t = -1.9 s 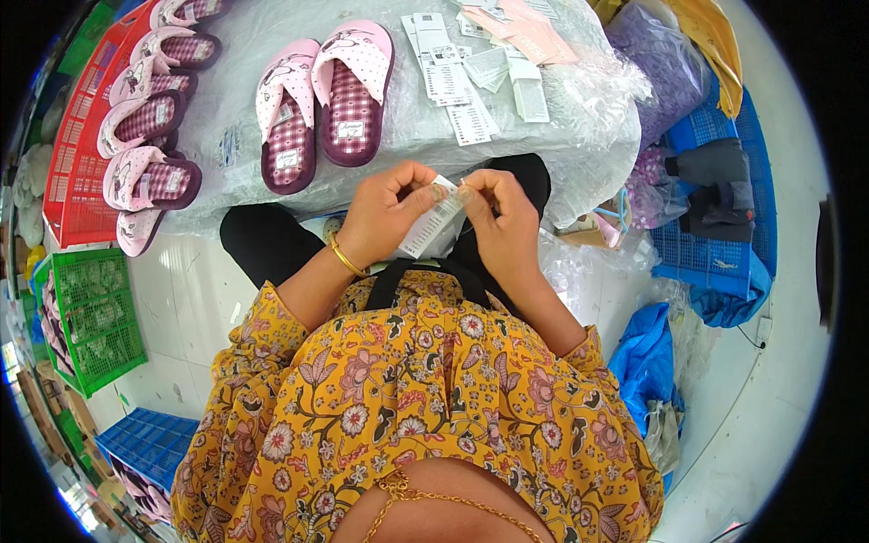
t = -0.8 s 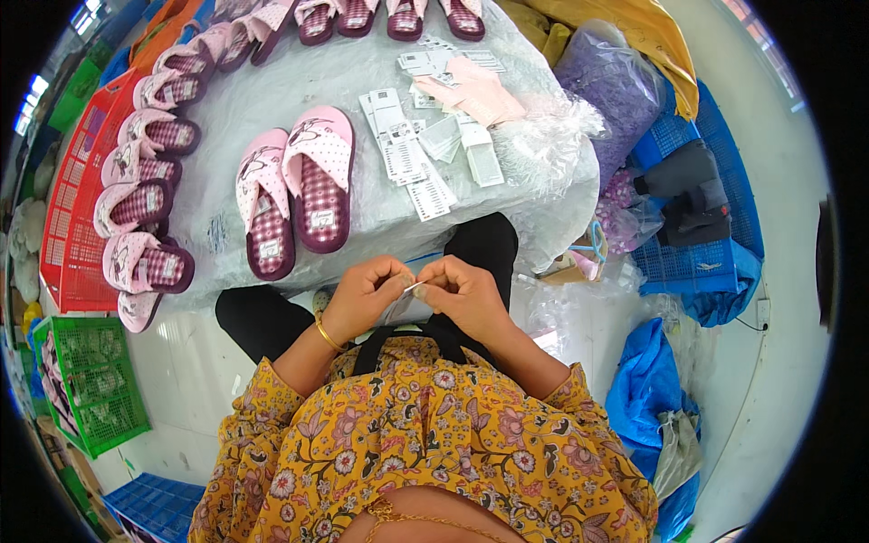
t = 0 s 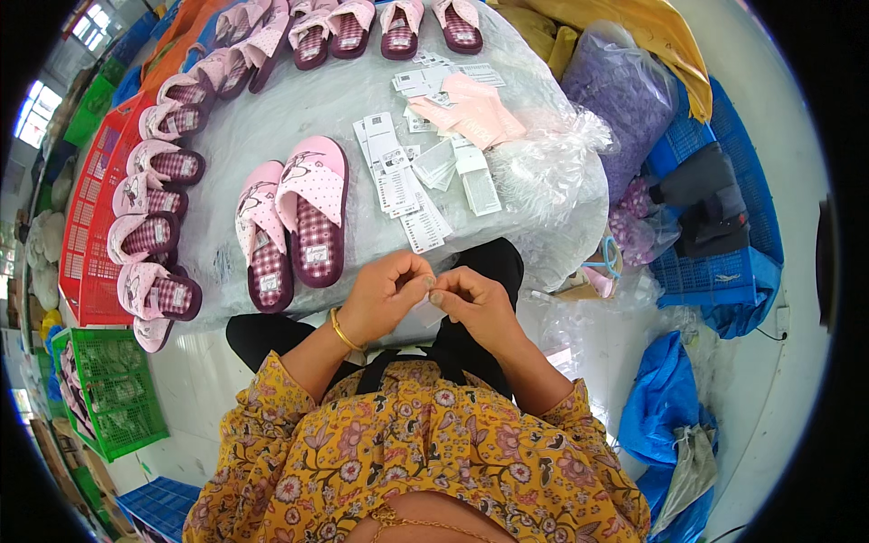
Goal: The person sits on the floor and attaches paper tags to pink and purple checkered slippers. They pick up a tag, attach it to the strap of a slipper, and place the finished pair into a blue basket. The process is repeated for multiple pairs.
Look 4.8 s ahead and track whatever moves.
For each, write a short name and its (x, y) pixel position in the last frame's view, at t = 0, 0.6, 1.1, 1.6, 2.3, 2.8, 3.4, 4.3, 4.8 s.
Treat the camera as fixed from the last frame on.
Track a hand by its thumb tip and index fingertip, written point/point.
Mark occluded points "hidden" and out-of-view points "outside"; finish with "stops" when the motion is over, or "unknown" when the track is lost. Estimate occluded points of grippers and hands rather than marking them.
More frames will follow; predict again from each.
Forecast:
white printed hang tag: (426, 307) (443, 291) (440, 285) (465, 264) (450, 269) (450, 269) (452, 269) (451, 293) (451, 272)
small stack of white tags: (434, 163) (438, 154) (427, 140) (434, 189) (429, 219) (426, 228) (428, 232) (442, 242) (416, 190)
left hand: (428, 280)/(423, 276) (439, 169)/(419, 158) (422, 135)/(404, 141) (430, 205)/(407, 205) (426, 238)/(413, 216) (429, 243)/(414, 224) (428, 245)/(417, 230) (447, 262)/(441, 249) (431, 205)/(421, 192)
right hand: (435, 297)/(437, 294) (456, 292)/(459, 293) (455, 294)/(457, 292) (472, 247)/(483, 213) (464, 241)/(468, 204) (458, 250)/(461, 217) (464, 250)/(463, 222) (452, 281)/(456, 272) (455, 265)/(454, 255)

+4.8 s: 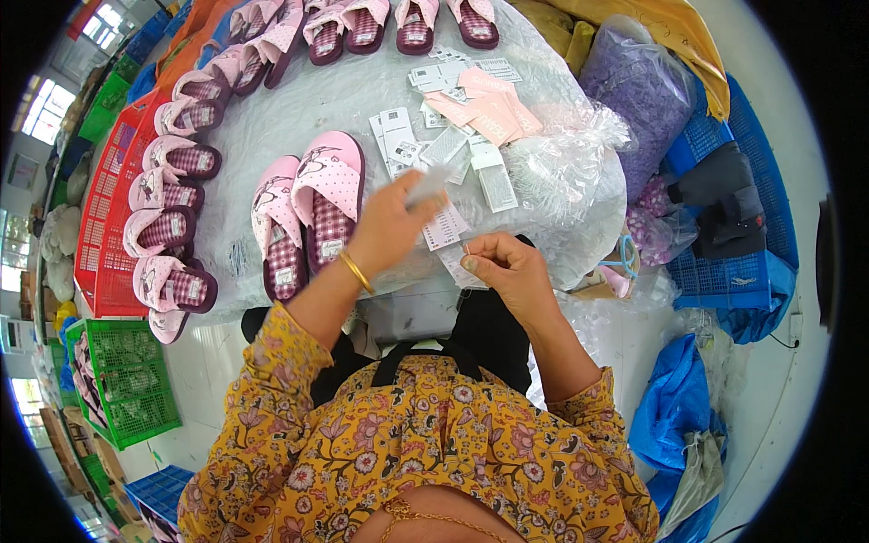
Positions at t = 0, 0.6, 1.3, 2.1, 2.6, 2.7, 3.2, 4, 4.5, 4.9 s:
pink checkered slipper: (280, 228) (280, 228) (280, 228) (280, 228) (280, 228) (280, 228) (280, 228) (322, 250) (331, 247) (331, 248)
pink checkered slipper: (329, 201) (329, 201) (329, 201) (329, 201) (329, 201) (329, 201) (329, 201) (339, 193) (348, 188) (348, 185)
white printed hang tag: (464, 269) (465, 267) (464, 279) (463, 277) (439, 309) (427, 316) (361, 332) (340, 314) (389, 291) (360, 309)
small stack of white tags: (429, 186) (424, 112) stops
white QR code tag: hidden (403, 145) (430, 188) (451, 250) (438, 305) (428, 314) (361, 332) hidden hidden hidden
left hand: (444, 201)/(434, 188) (399, 163)/(405, 142) (422, 175)/(420, 171) (444, 239)/(447, 238) (429, 287)/(422, 284) (418, 293)/(410, 289) (319, 269)/(329, 241) (327, 215)/(331, 195) (329, 198)/(337, 197) (331, 202)/(344, 200)
right hand: (468, 261)/(468, 251) (479, 265)/(478, 258) (464, 249)/(476, 216) (465, 251)/(469, 244) (448, 326)/(450, 303) (442, 327)/(444, 302) (399, 359)/(397, 354) (344, 215)/(348, 214) (351, 223)/(363, 202) (352, 221)/(363, 202)

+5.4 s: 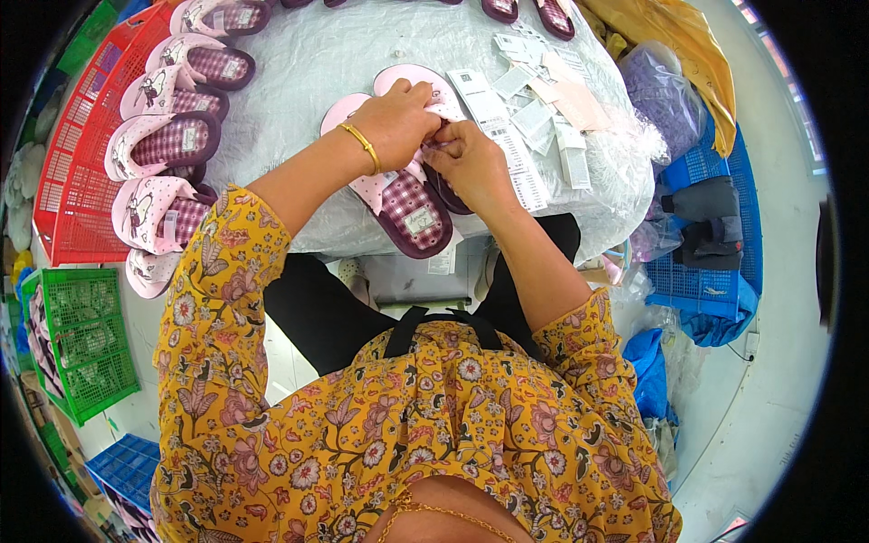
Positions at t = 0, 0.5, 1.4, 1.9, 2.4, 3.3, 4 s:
left hand: (411, 141)/(425, 135) (416, 139)/(421, 126) (398, 177)/(415, 152) (401, 169)/(413, 157) (403, 154)/(410, 145) (402, 149)/(397, 145) (421, 160)/(421, 149)
right hand: (428, 157)/(443, 144) (441, 135)/(437, 136) (429, 177)/(433, 159) (424, 170)/(428, 159) (435, 176)/(446, 165) (435, 223)/(435, 221) (494, 174)/(497, 167)

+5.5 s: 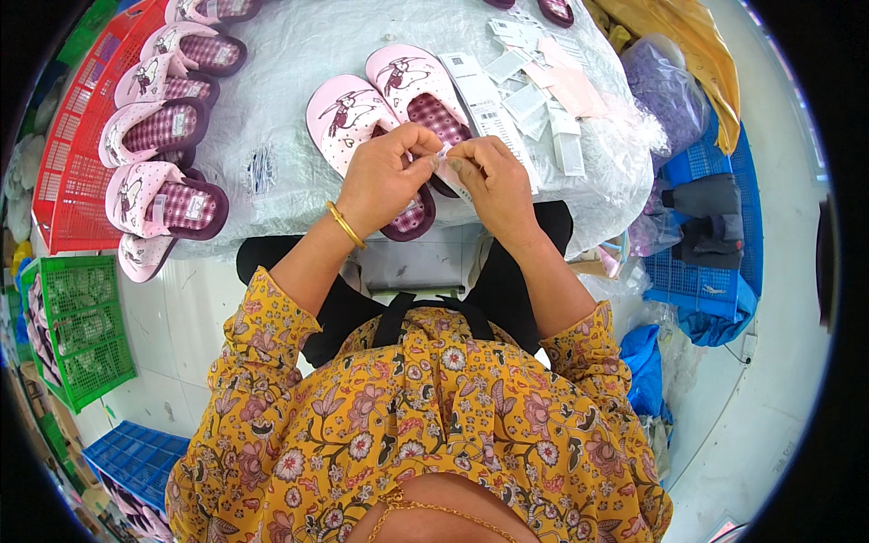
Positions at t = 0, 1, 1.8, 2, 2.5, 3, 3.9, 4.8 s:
pink checkered slipper: (361, 149) (361, 149) (431, 89) outside hidden hidden hidden hidden
pink checkered slipper: (422, 111) (422, 111) (461, 113) outside hidden hidden hidden hidden
pink checkered slipper: outside outside outside outside outside outside (356, 101) (333, 126)
pink checkered slipper: (555, 11) (555, 11) (555, 11) (555, 11) (555, 11) (553, 1) (417, 55) (412, 115)
left hand: (432, 162)/(433, 149) (435, 164)/(437, 153) (323, 156)/(319, 146) (324, 157)/(320, 147) (321, 169)/(315, 158) (314, 180)/(313, 168) (331, 114)/(307, 84) (278, 127)/(276, 119)
right hand: (456, 164)/(456, 155) (445, 170)/(453, 164) (462, 67)/(460, 43) outside outside outside (377, 89)/(386, 63) (530, 77)/(547, 62)

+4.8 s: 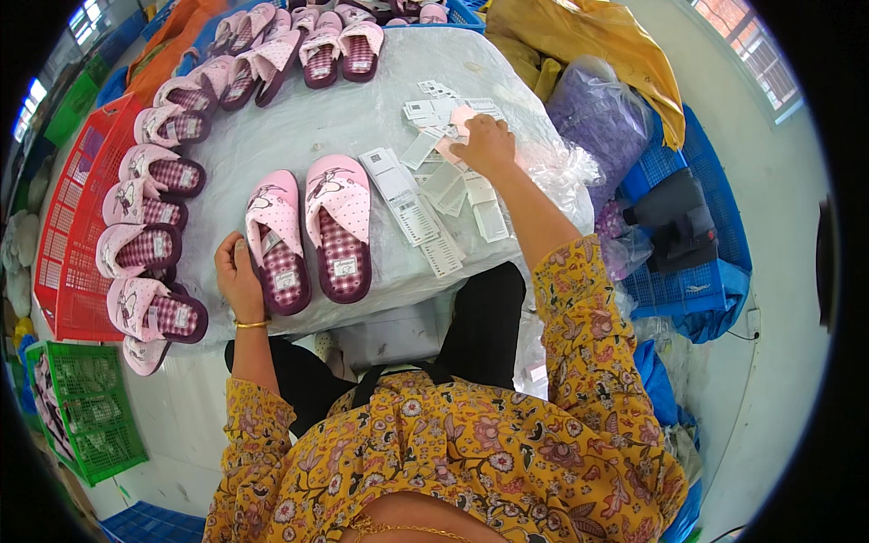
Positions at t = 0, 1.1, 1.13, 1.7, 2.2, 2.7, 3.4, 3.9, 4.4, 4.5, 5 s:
pink paper tag: (464, 125) (474, 148) (475, 148) (499, 146) (447, 168) (503, 216) (510, 199) (510, 212) (519, 205) (531, 203) (560, 204)
left hand: (240, 243)/(237, 234) (230, 266)/(222, 255) (230, 266)/(221, 255) (237, 232)/(219, 215) (410, 170)/(399, 154) (477, 196)/(478, 195) (479, 194)/(475, 194) (485, 208)/(479, 203) (491, 199)/(486, 194) (504, 194)/(498, 189) (541, 194)/(539, 192)
right hand: (452, 150)/(468, 129) (472, 162)/(475, 135) (472, 160)/(475, 135) (501, 120)/(503, 120) (468, 152)/(467, 157) (514, 203)/(510, 206) (520, 261)/(531, 242) (531, 223)/(536, 209) (543, 218)/(544, 214) (550, 224)/(550, 217) (544, 271)/(540, 263)

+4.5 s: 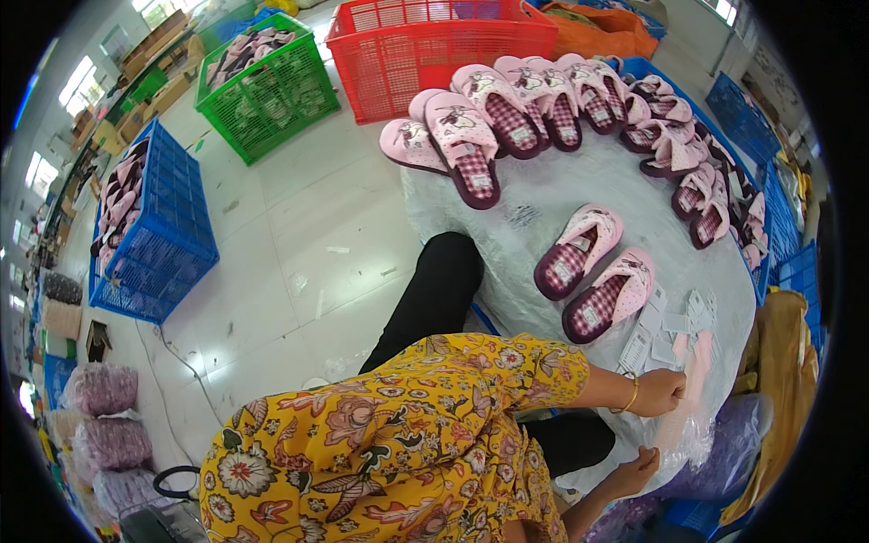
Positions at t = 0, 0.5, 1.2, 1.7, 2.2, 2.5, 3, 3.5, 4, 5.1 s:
pink paper tag: (671, 426) (669, 450) (664, 447) (656, 453) (644, 450) (642, 452) (630, 450) (601, 439) (588, 436) (556, 448)
thin plastic tag string: hidden hidden (626, 461) (645, 467) (608, 471) (608, 469) (608, 464) (578, 475) (573, 467) (572, 436)
long white barcode tag: hidden hidden (647, 330) (647, 330) (647, 330) (647, 330) (647, 330) (647, 330) (647, 330) (591, 414)
left hand: (670, 403)/(672, 397) (672, 431)/(671, 429) (670, 427)/(668, 426) (662, 434)/(661, 430) (637, 443)/(642, 438) (635, 446)/(639, 439) (633, 444)/(633, 443) (619, 425)/(612, 430) (606, 432)/(598, 432) (548, 436)/(566, 440)
right hand: (653, 451)/(655, 450) (616, 468)/(621, 462) (582, 460)/(595, 455) (637, 470)/(645, 466) (635, 453)/(647, 451) (634, 453)/(644, 451) (627, 454)/(634, 452) (607, 445)/(613, 439) (597, 442)/(607, 437) (594, 419)/(592, 419)

